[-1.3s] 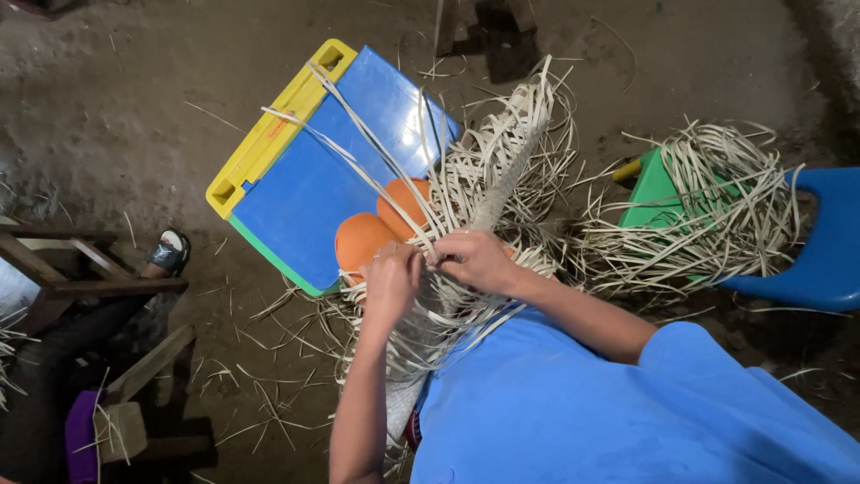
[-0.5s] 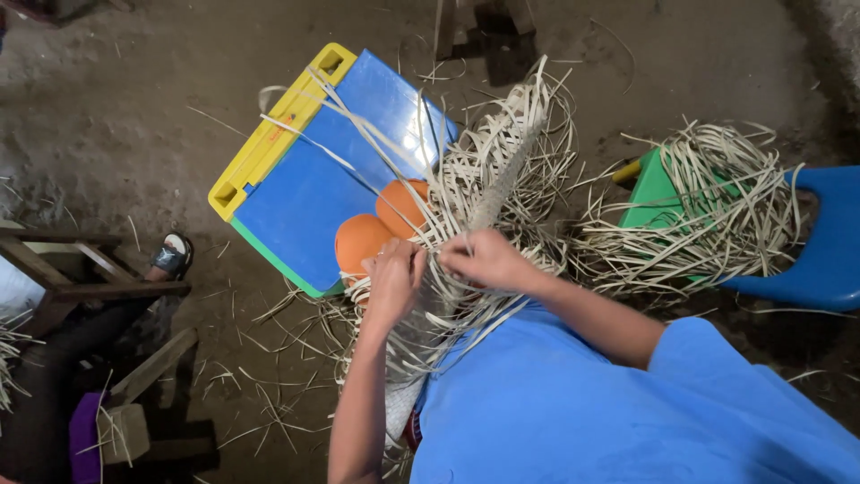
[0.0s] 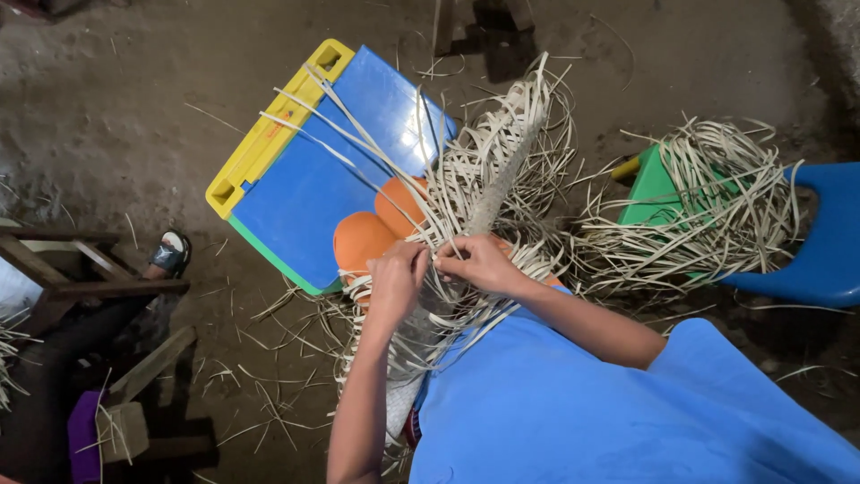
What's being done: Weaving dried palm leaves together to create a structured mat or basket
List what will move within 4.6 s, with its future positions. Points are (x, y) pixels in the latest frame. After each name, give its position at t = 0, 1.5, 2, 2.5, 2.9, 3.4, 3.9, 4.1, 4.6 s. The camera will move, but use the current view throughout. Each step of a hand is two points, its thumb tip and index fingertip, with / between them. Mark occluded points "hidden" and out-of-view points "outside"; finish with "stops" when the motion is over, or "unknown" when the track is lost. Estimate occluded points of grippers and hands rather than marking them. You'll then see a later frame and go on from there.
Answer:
left hand: (426, 252)/(429, 255) (435, 250)/(431, 253) (429, 251)/(433, 254) (429, 252)/(430, 259) (433, 257)/(428, 261) (432, 250)/(427, 264) (436, 246)/(434, 253) (440, 245)/(435, 254) (444, 247)/(434, 256)
right hand: (435, 264)/(435, 264) (439, 270)/(446, 264) (449, 256)/(453, 264) (446, 256)/(449, 265) (442, 235)/(450, 236) (441, 257)/(465, 270) (454, 259)/(460, 243) (456, 254)/(466, 255) (454, 262)/(478, 267)

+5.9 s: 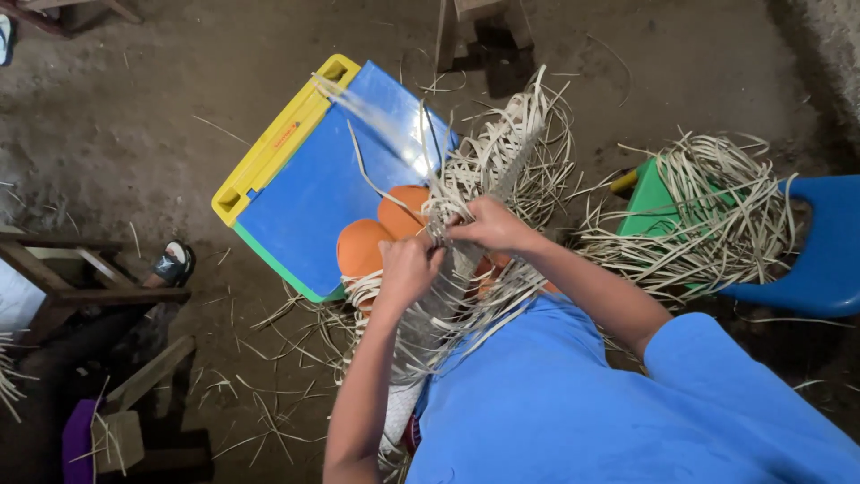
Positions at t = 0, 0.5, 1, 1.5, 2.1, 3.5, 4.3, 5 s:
right hand: (445, 239)/(454, 240) (454, 266)/(463, 260) (466, 268)/(474, 263) (459, 266)/(467, 268) (464, 222)/(465, 229) (461, 255)/(473, 246) (467, 254)/(468, 261) (471, 221)/(474, 228)

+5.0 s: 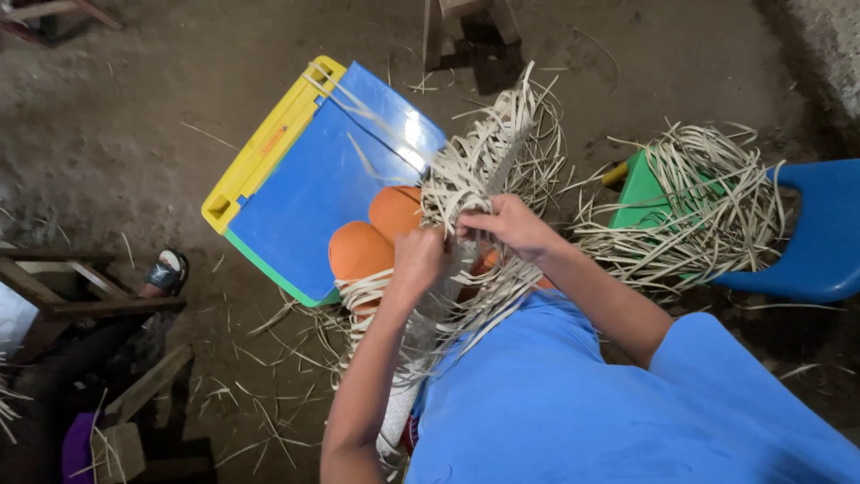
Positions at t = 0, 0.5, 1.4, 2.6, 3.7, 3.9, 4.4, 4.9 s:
left hand: (450, 254)/(442, 252) (451, 250)/(430, 249) (454, 241)/(442, 248) (453, 246)/(436, 246) (457, 250)/(449, 248) (441, 226)/(450, 223) (328, 170)/(326, 158) (445, 1)/outside
right hand: (464, 221)/(468, 228) (456, 233)/(464, 233) (468, 243)/(478, 264) (469, 234)/(468, 227) (479, 247)/(477, 205) (478, 245)/(471, 209) (481, 246)/(482, 237) (482, 241)/(479, 229)

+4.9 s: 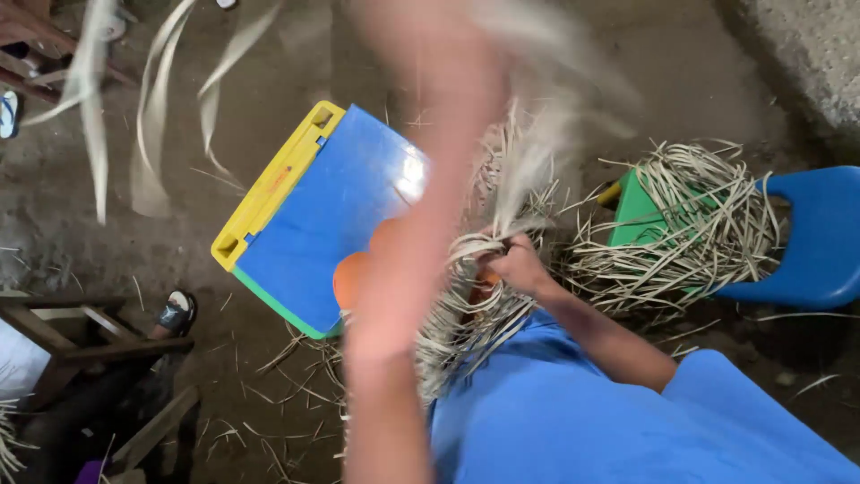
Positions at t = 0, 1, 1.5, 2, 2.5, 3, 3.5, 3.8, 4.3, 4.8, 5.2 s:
left hand: (429, 39)/(431, 31) (462, 231)/(469, 222) (454, 235)/(465, 226) (499, 235)/(519, 176) (384, 188)/(407, 176) (506, 222)/(507, 212) (461, 204)/(474, 212) (475, 226)/(483, 232) (323, 106)/(338, 115) (514, 225)/(506, 232) (243, 72)/(266, 90)
right hand: (479, 258)/(475, 247) (507, 276)/(519, 276) (493, 255)/(495, 253) (508, 239)/(524, 238) (523, 254)/(534, 257) (524, 246)/(530, 238) (511, 237)/(503, 231) (527, 234)/(504, 221) (527, 285)/(535, 267) (501, 278)/(504, 195) (532, 233)/(531, 252)

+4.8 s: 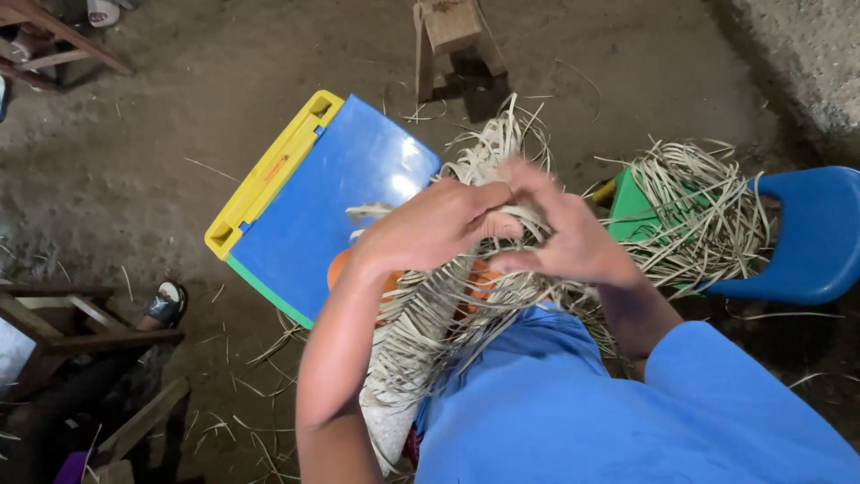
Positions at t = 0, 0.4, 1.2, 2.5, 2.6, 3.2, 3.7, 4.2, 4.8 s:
left hand: (509, 212)/(501, 221) (235, 55)/(258, 74) outside (371, 186)/(365, 188) (444, 216)/(442, 221) (434, 247)/(438, 247) (432, 236)/(435, 234) (438, 239)/(440, 232) (56, 210)/(58, 183)
right hand: (496, 268)/(499, 184) (526, 225)/(524, 245) (520, 284)/(507, 267) (466, 261)/(470, 253) (466, 268)/(469, 266) (467, 260)/(467, 255) (463, 247)/(461, 240) (455, 243)/(456, 251) (463, 249)/(463, 258)

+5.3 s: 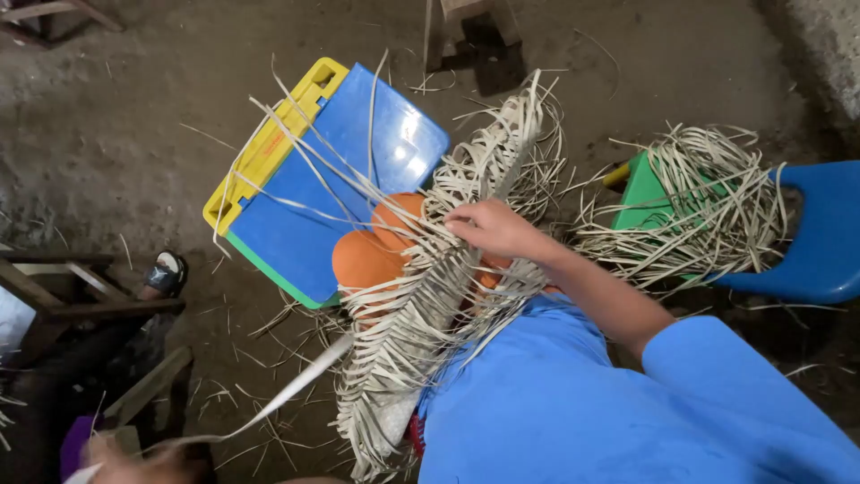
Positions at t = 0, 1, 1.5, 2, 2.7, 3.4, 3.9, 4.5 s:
left hand: (202, 431)/(128, 419) (427, 267)/(430, 276) (428, 266)/(417, 263) (416, 274)/(415, 261) (418, 265)/(420, 269) (420, 266)/(421, 269) (426, 259)/(425, 266) (427, 260)/(426, 264)
right hand: (452, 226)/(447, 226) (424, 234)/(423, 233) (403, 211)/(412, 220) outside (436, 250)/(431, 249) (435, 277)/(435, 275) (436, 279)/(436, 279) (445, 266)/(447, 284)

